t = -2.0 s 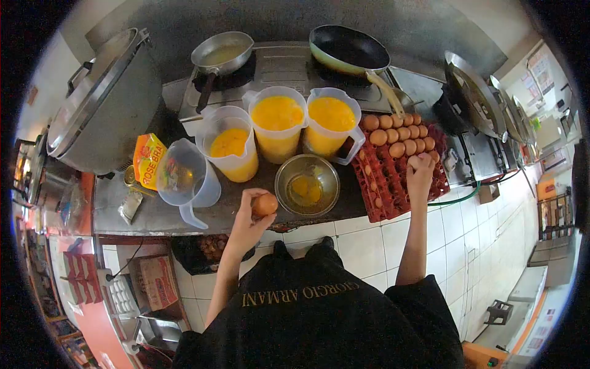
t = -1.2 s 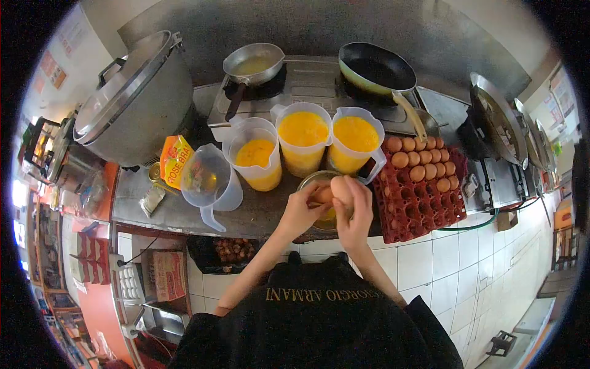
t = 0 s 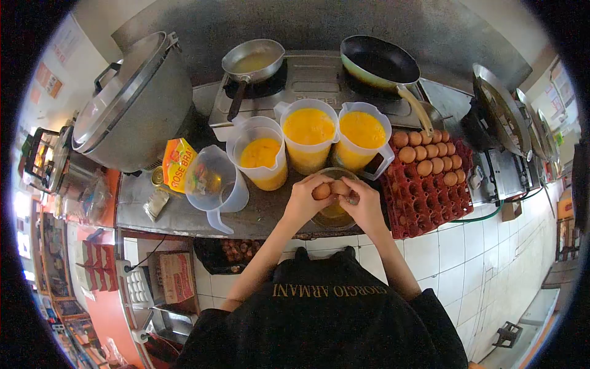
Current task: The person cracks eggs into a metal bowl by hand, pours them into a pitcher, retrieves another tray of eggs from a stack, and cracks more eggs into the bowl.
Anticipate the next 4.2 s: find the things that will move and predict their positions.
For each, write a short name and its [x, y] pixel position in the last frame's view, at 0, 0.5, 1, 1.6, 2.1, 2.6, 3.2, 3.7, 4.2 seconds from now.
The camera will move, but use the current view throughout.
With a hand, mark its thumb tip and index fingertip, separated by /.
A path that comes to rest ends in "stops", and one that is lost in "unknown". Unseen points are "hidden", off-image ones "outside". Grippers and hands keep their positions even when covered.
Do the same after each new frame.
brown egg: [321, 192] [321, 192] [259, 218] [225, 256] [292, 217] [328, 196] [337, 194] [333, 190] [336, 186]
brown egg: [425, 168] [425, 168] [425, 168] [425, 168] [426, 167] [427, 183] [360, 192] [361, 189] [358, 193]
left hand: [330, 196]/[330, 177] [326, 196]/[332, 176] [275, 218]/[270, 198] [240, 253]/[227, 238] [297, 227]/[293, 204] [331, 207]/[330, 183] [340, 202]/[341, 180] [337, 199]/[338, 179] [335, 196]/[337, 174]
right hand: [343, 194]/[345, 175] [341, 201]/[340, 175] [343, 202]/[346, 182] [275, 246]/[271, 235] [421, 168]/[423, 155] [416, 184]/[425, 171] [349, 196]/[363, 175] [349, 191]/[360, 174] [344, 194]/[346, 176]

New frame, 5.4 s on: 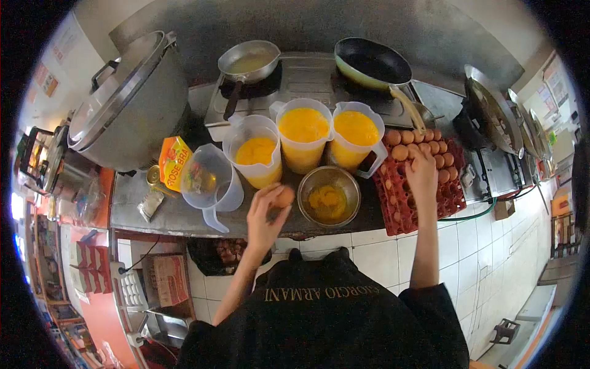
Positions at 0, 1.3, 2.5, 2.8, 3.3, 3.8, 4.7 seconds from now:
brown egg: [283, 196] [322, 194] [328, 187] [329, 187] [333, 187] [253, 229] [332, 217]
brown egg: [400, 152] [346, 214] [349, 197] [345, 197] [347, 195] hidden hidden
brown egg: [443, 176] [443, 176] [443, 176] [443, 176] [443, 176] [444, 177] [353, 222]
left hand: [286, 205]/[279, 185] [327, 205]/[325, 180] [323, 194]/[326, 176] [326, 195]/[328, 177] [330, 195]/[337, 172] [257, 237]/[251, 219] [325, 218]/[329, 201]
right hand: [408, 162]/[411, 148] [335, 218]/[344, 194] [333, 196]/[340, 179] [334, 197]/[337, 176] [340, 196]/[347, 171] [442, 175]/[450, 172] [333, 226]/[339, 202]

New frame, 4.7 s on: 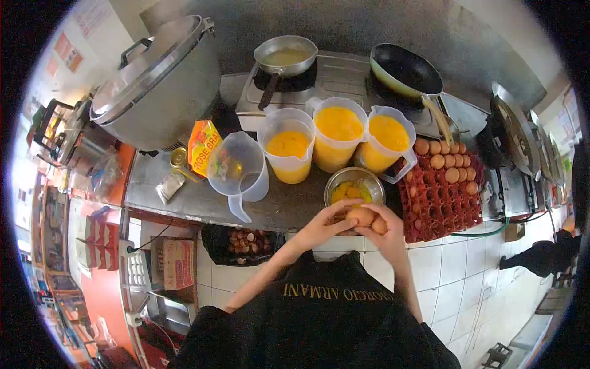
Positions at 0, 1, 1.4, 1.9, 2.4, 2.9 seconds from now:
brown egg: [360, 217] [354, 195] [353, 196] [350, 198] [319, 204] hidden
brown egg: [379, 224] [383, 205] [374, 204] [369, 198] [382, 207] hidden
left hand: [353, 217]/[358, 201] [360, 203]/[361, 185] [356, 203]/[356, 185] [357, 205]/[361, 185] [320, 212]/[315, 193] [260, 259]/[241, 236]
right hand: [360, 226]/[368, 203] [369, 201]/[376, 185] [362, 205]/[368, 186] [366, 202]/[370, 183] [369, 200]/[377, 194] [427, 192]/[429, 193]

